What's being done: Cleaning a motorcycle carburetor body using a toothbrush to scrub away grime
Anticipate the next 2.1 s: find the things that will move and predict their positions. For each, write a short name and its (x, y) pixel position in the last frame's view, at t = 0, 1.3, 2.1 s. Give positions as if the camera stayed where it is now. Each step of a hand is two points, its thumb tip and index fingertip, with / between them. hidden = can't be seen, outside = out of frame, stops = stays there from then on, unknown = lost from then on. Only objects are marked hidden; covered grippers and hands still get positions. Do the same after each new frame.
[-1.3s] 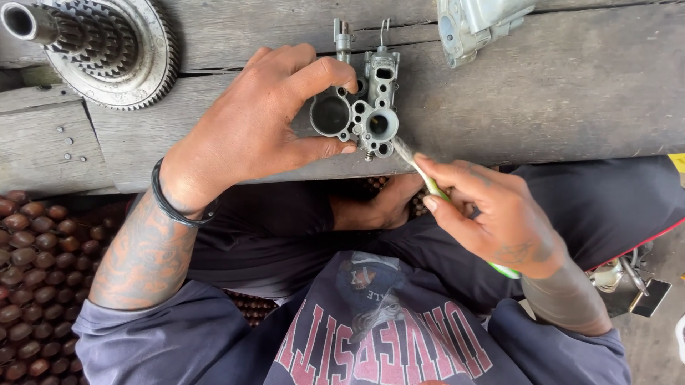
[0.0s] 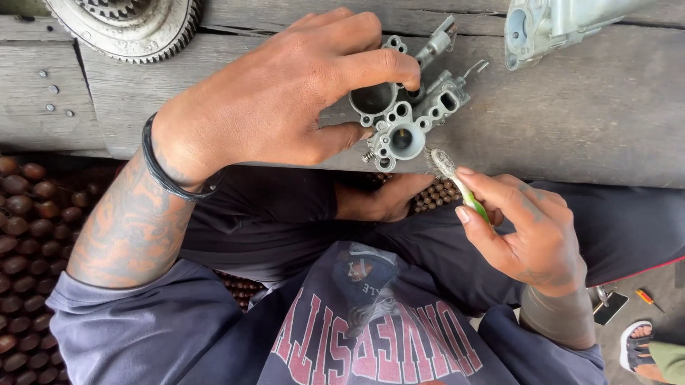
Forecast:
green and white toothbrush: (475, 204) (456, 204) (460, 201)
right hand: (464, 201)/(464, 173) (445, 199)/(447, 171) (448, 196)/(448, 172)

